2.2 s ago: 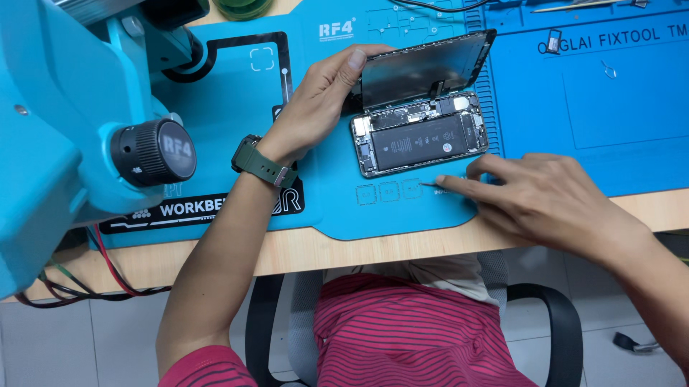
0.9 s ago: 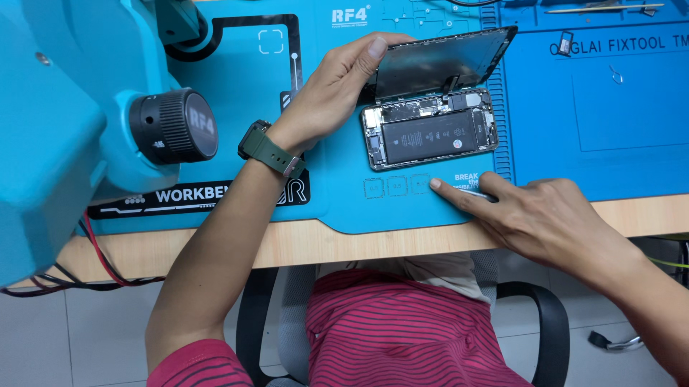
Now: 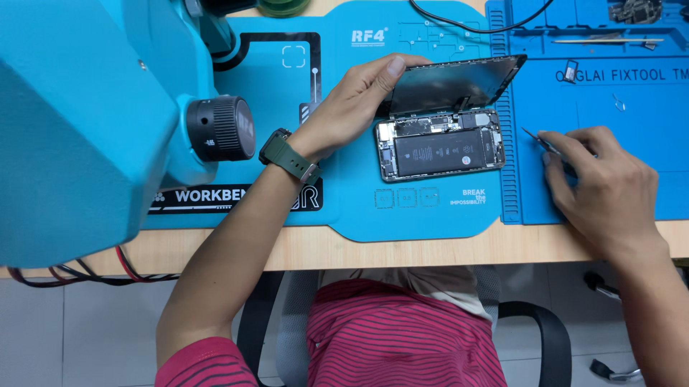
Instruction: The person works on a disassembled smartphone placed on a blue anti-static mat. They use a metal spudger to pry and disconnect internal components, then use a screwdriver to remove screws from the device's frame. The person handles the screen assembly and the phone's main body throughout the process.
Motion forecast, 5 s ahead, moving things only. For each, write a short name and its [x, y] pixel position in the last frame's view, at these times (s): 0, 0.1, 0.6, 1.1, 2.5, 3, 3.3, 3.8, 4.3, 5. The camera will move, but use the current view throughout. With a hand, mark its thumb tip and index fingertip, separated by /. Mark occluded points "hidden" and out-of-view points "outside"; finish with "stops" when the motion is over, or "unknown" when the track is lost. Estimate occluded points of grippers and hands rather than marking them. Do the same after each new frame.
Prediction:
phone screen assembly: [452, 86] [450, 87] [458, 82] [454, 86] [455, 82] [455, 84] [455, 81] [455, 76] [456, 74] [462, 69]
precision screwdriver: [554, 152] [552, 149] [567, 158] [567, 158] [567, 158] [567, 158] [567, 158] [567, 158] [567, 158] hidden
left hand: [399, 67]/[431, 62] [398, 67]/[431, 64] [400, 51]/[438, 56] [399, 56]/[429, 64] stops
right hand: [549, 154]/[544, 132] [545, 147]/[548, 128] [399, 145]/[406, 142] [401, 128]/[405, 145] [590, 106]/[605, 113] [407, 131]/[424, 151] [401, 124]/[420, 140] [417, 114]/[419, 128] [406, 107]/[418, 122] [401, 125]/[403, 119]

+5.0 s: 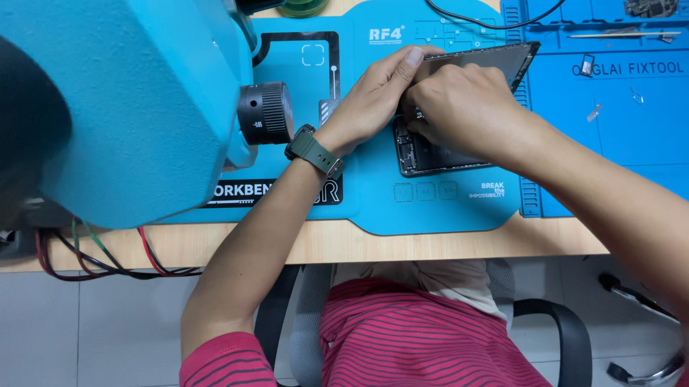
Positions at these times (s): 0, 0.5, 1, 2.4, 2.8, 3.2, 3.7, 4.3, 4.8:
phone screen assembly: [479, 65] [482, 60] [478, 61] [477, 60] [476, 60] [477, 60] [476, 61] [480, 58] [463, 73]
right hand: [416, 123]/[418, 116] [413, 113]/[417, 98] [415, 117]/[417, 109] [413, 118]/[420, 103] [413, 118]/[419, 108] [411, 118]/[413, 111] [412, 122]/[415, 110] [411, 117]/[416, 111] [484, 112]/[488, 80]

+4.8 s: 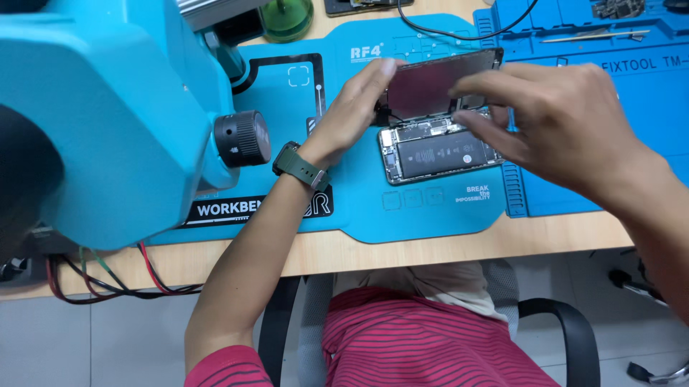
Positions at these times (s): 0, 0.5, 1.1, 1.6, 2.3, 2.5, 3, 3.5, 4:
left hand: [386, 66]/[413, 63] [402, 111]/[403, 59] [402, 105]/[403, 68] [400, 104]/[403, 69] [405, 99]/[401, 75] [405, 100]/[402, 75] [400, 105]/[402, 72] stops
right hand: [460, 121]/[460, 91] [466, 119]/[469, 128] [465, 112]/[457, 123] [466, 120]/[464, 128] [474, 112]/[455, 115] [470, 113]/[454, 117] [465, 127]/[466, 128] [468, 118]/[463, 122] [468, 129]/[469, 128]

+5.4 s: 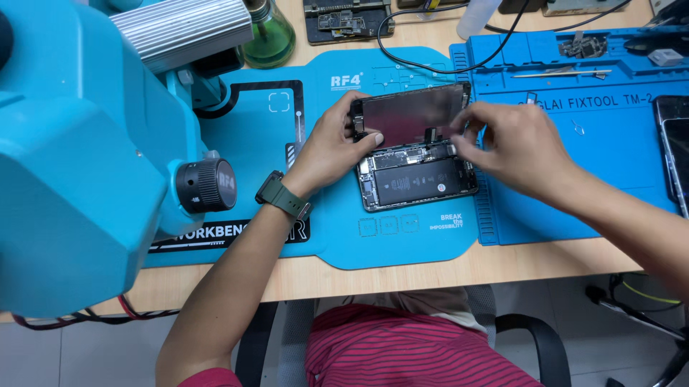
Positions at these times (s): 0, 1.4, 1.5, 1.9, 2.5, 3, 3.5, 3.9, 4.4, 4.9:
right hand: [453, 137]/[456, 133] [438, 146]/[442, 154] [440, 148]/[442, 155] [430, 163]/[433, 161] [435, 145]/[444, 149] [419, 157]/[420, 147] [420, 166]/[422, 157] stops

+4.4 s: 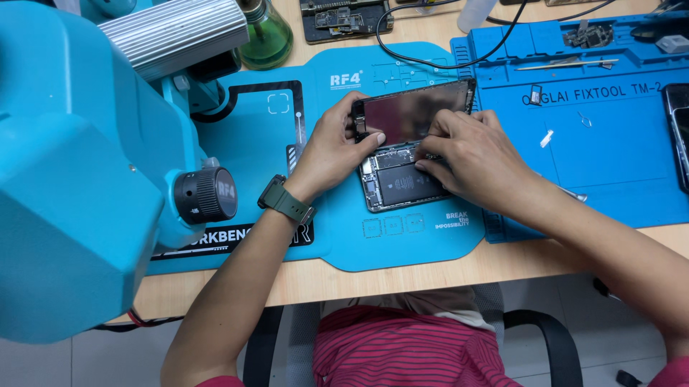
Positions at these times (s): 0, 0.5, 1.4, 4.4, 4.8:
phone screen assembly: [412, 114] [411, 113] [407, 116] [370, 116] [397, 117]
left hand: [380, 136]/[385, 108] [383, 134]/[386, 106] [386, 137]/[383, 106] [360, 135]/[336, 106] [383, 130]/[369, 108]
right hand: [425, 163]/[424, 159] [419, 163]/[420, 157] [415, 163]/[421, 162] [440, 137]/[440, 162] [447, 110]/[462, 69]

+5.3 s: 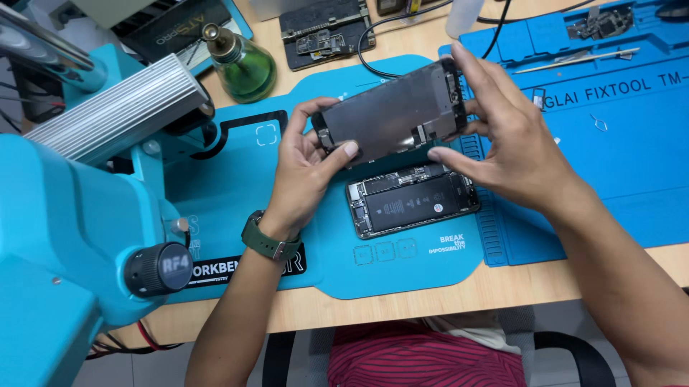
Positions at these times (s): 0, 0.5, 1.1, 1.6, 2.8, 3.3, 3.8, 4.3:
phone screen assembly: [390, 113] [383, 143] [369, 83] [361, 140] [357, 105] stops
left hand: [355, 146]/[336, 104] [368, 180]/[344, 120] [361, 114]/[338, 62] [352, 167]/[338, 113] outside [427, 239]/[395, 180] [423, 226]/[398, 188] [422, 230]/[402, 182]
right hand: [433, 152]/[452, 46] [429, 171]/[431, 103] [413, 98]/[424, 74] [402, 156]/[414, 119] [559, 208]/[568, 200] [551, 208]/[567, 196] [540, 208]/[555, 194] [546, 205]/[552, 205]

